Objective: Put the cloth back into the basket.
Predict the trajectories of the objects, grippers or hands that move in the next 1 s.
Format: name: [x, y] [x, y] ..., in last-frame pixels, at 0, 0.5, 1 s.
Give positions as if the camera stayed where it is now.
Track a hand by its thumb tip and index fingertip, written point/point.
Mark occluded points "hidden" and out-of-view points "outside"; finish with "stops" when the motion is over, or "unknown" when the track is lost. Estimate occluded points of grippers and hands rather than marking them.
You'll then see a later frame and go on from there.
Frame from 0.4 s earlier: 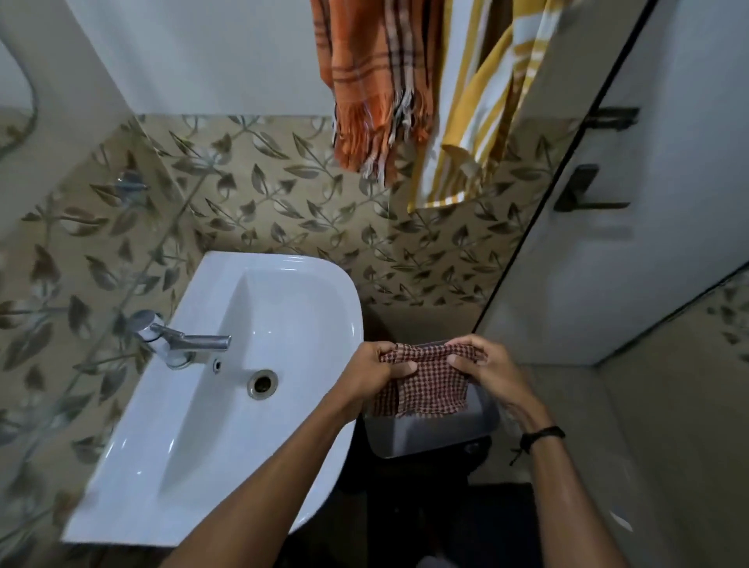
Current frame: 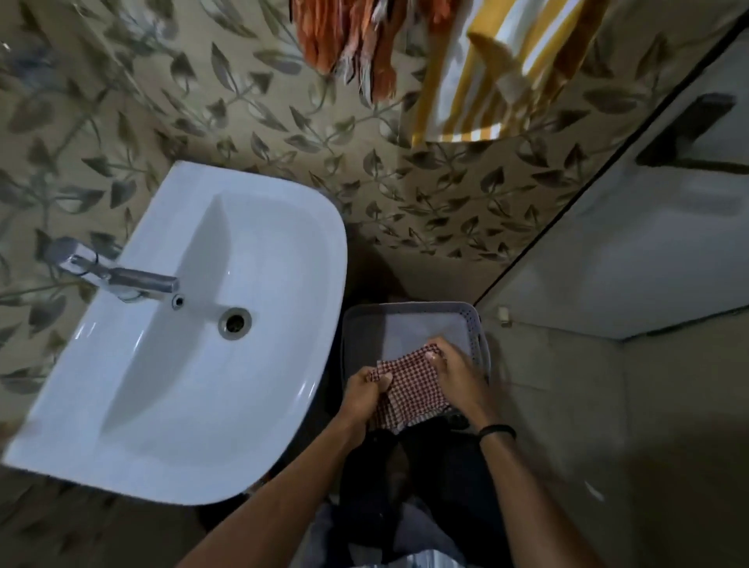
red and white checkered cloth: [411, 388] [386, 371] [382, 366]
left hand: [387, 381]/[390, 382] [371, 397]/[384, 390] [376, 386]/[373, 391]
right hand: [432, 352]/[422, 348] [387, 346]/[372, 330] [388, 337]/[380, 333]

